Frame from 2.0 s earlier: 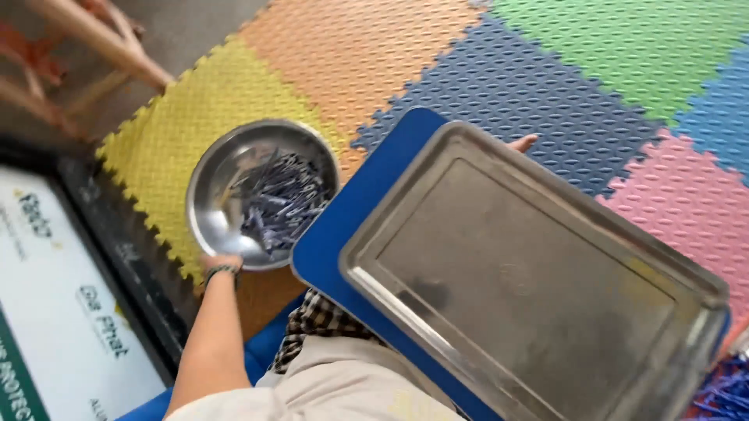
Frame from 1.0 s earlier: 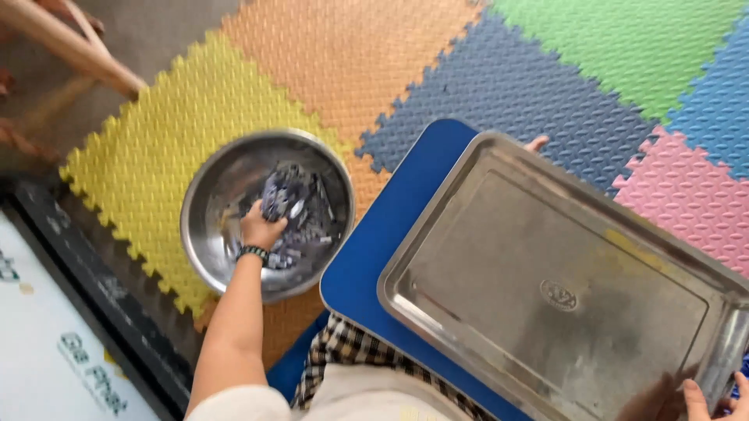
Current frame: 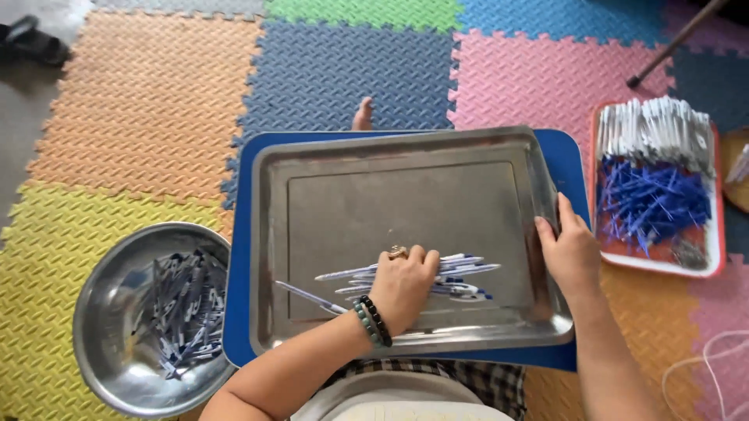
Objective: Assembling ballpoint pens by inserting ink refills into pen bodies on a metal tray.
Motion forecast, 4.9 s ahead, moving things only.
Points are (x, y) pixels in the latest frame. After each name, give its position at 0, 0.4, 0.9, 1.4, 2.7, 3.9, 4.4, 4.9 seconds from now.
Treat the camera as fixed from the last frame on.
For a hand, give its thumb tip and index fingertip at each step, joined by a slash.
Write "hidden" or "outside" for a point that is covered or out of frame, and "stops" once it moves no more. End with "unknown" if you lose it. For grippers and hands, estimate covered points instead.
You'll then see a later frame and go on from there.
metal tray: (404, 242) (408, 247) (412, 256) stops
bunch of pens: (415, 278) (422, 306) stops
clear pen with white clip: (314, 298) (314, 298) (320, 333) (345, 255) (388, 248) (411, 277) (410, 283) (407, 284)
blue ink refill: hidden hidden hidden hidden (635, 272) (465, 285) (461, 288) (460, 297)
left hand: (427, 297)/(426, 266) (392, 284)/(389, 246) (310, 331)/(314, 323) (345, 271)/(344, 246) (388, 242)/(394, 229) (408, 274)/(414, 250) (411, 280)/(411, 252) (407, 279)/(409, 257)
right hand: (539, 222)/(560, 197) (540, 241)/(559, 215) (513, 264)/(511, 248) (403, 281)/(402, 277) (633, 282)/(656, 286) (419, 276)/(432, 275) (415, 278)/(427, 277) (422, 274)/(431, 270)

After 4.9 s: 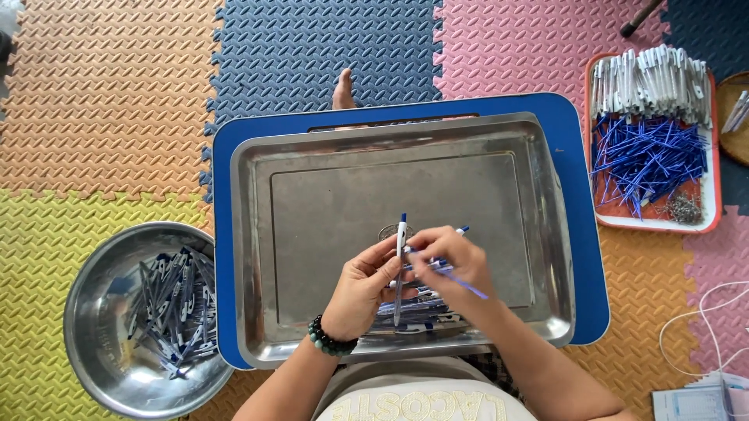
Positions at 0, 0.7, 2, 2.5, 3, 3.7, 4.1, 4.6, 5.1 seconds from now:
clear pen with white clip: (399, 267) (395, 265) (391, 283) (346, 233) (302, 178) (301, 177) (306, 168) stops
clear pen with white clip: (372, 275) (372, 275) (372, 275) (372, 275) (372, 275) (372, 275) (381, 265) (383, 263) (371, 250)
blue ink refill: (456, 278) (456, 207) (465, 202) (524, 172) (541, 141) (481, 204) (493, 183) (489, 191) (425, 170)
blue ink refill: hidden hidden (423, 216) (504, 152) (539, 122) (447, 182) (423, 168) stops
dark blue pen plunger: hidden (411, 225) (439, 185) (431, 190) (431, 190) (431, 190) (431, 190) (431, 190) (437, 178)
left hand: (399, 261)/(399, 235) (390, 265)/(398, 243) (383, 259)/(398, 247) (342, 238)/(318, 192) (299, 179)/(312, 168) (303, 176)/(315, 165) (386, 271)/(387, 254) (380, 270)/(386, 253) (374, 253)/(377, 231)
right hand: (414, 257)/(423, 253) (415, 210)/(412, 215) (432, 199)/(414, 204) (488, 155)/(482, 158) (525, 121)/(522, 127) (456, 184)/(451, 179) (477, 170)/(458, 158) (475, 198)/(479, 193) (435, 187)/(435, 173)

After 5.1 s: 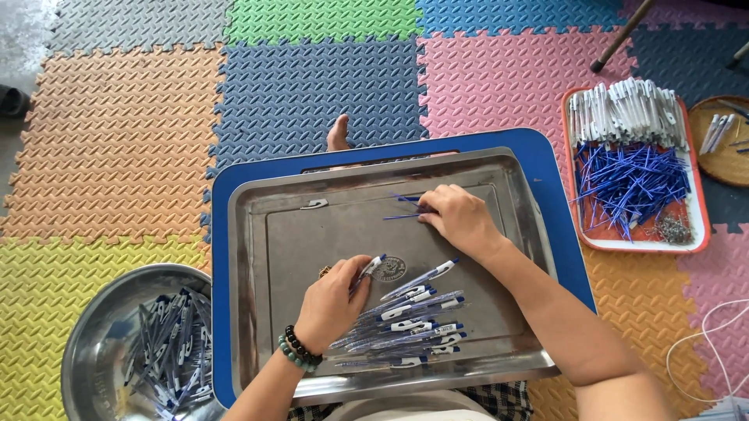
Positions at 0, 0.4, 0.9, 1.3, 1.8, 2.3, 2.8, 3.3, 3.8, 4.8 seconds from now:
clear pen with white clip: (360, 278) (361, 253) (400, 271) (400, 274) (396, 271) (391, 289) (376, 306) (381, 299) (370, 291) (356, 290)
blue ink refill: (412, 200) (404, 185) (449, 257) (449, 264) (444, 276) (438, 224) (485, 185) (445, 197) (426, 205) (433, 237)
blue ink refill: hidden hidden hidden hidden hidden hidden (413, 230) (396, 241) (379, 242) (407, 255)
dark blue pen plunger: hidden hidden hidden hidden hidden hidden (441, 198) (403, 222) (420, 200) (420, 200)
left hand: (366, 282)/(368, 260) (364, 266)/(366, 236) (395, 271)/(402, 242) (397, 274)/(405, 246) (397, 274)/(400, 244) (390, 281)/(396, 253) (379, 302)/(389, 269) (382, 290)/(384, 269) (366, 278)/(371, 261) (361, 273)/(375, 270)
right hand: (423, 216)/(422, 203) (416, 204)/(414, 193) (413, 262)/(415, 255) (410, 273)/(418, 263) (404, 273)/(409, 265) (399, 234)/(400, 240) (454, 183)/(445, 183) (410, 204)/(411, 210) (394, 223)/(387, 222) (402, 251)/(395, 262)

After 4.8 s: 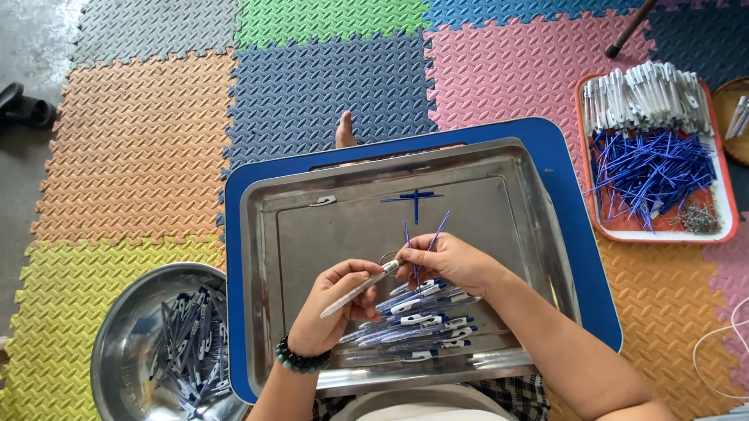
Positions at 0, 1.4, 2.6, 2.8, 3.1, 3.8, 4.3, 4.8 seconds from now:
clear pen with white clip: (359, 289) (306, 227) stops
clear pen with white clip: (426, 275) (426, 275) (441, 282) (419, 290) (420, 327) (423, 340) (428, 343) (422, 345)
blue ink refill: (435, 236) (559, 207) (464, 255) (448, 269) (452, 298) (490, 282) (479, 332) (467, 349)
blue ink refill: (412, 255) (406, 230) stops
left hand: (364, 272)/(378, 270) (440, 376)/(434, 341) (426, 290)/(431, 279) (426, 295)/(430, 289) (425, 324)/(429, 315) (419, 325)/(420, 287) (423, 330)/(421, 288) (420, 336)/(413, 288)
right hand: (405, 251)/(399, 262) (555, 216)/(572, 206) (473, 268)/(471, 251) (462, 285)/(463, 267) (453, 313)/(455, 298) (461, 292)/(448, 297) (431, 331)/(435, 326) (428, 340)/(437, 339)

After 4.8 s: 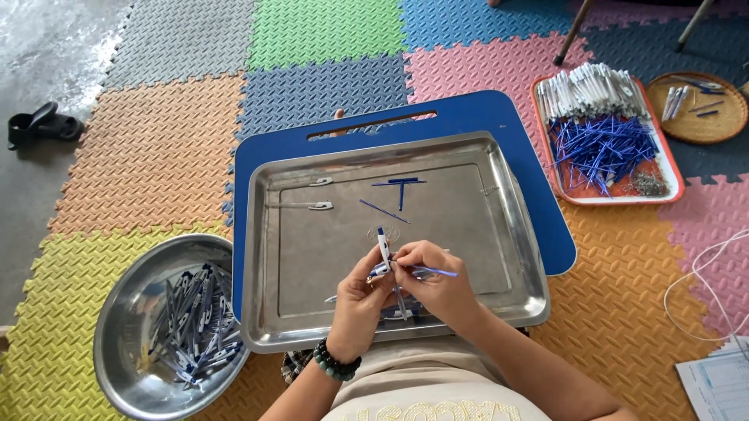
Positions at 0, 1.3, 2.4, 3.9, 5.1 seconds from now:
clear pen with white clip: (391, 269) (388, 292) (357, 303) (309, 181) (309, 181)
blue ink refill: (427, 270) (415, 198) stops
blue ink refill: hidden (396, 243) (397, 244) (499, 131) (438, 209)
dark blue pen plunger: hidden (398, 227) (418, 225) stops
left hand: (393, 280)/(387, 242) (388, 296)/(394, 268) (361, 278)/(373, 269) (395, 256)/(397, 250) (405, 261)/(402, 260)
right hand: (398, 274)/(404, 267) (404, 210)/(396, 214) (416, 217)/(395, 229) (489, 145)/(485, 150) (430, 212)/(425, 221)

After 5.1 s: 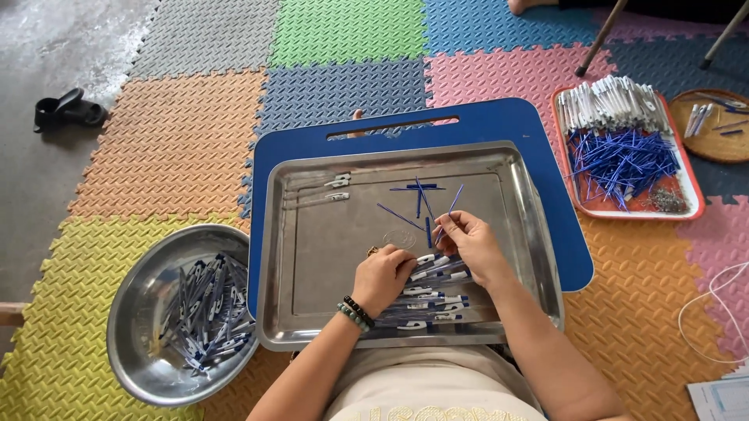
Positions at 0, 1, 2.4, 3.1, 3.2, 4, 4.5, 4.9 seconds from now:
clear pen with white clip: (407, 267) (396, 267) (402, 288) (400, 298) (400, 297) (385, 295) (356, 271) (324, 206)
blue ink refill: (451, 210) (443, 256) (421, 214) stops
blue ink refill: hidden hidden hidden hidden hidden (422, 251) (409, 256) (465, 204)
dark blue pen plunger: hidden hidden (405, 240) (425, 239) stops
left hand: (415, 261)/(411, 260) (398, 275)/(391, 244) (404, 288)/(402, 259) (401, 292)/(401, 260) (401, 291)/(404, 268) (385, 275)/(394, 270) (362, 257)/(367, 263) (317, 199)/(312, 198)
right hand: (443, 213)/(437, 221) (401, 265)/(406, 258) (401, 232)/(404, 242) (408, 239)/(395, 251) (410, 239)/(397, 251) (426, 237)/(418, 244) (414, 251)/(406, 258) (467, 194)/(455, 195)

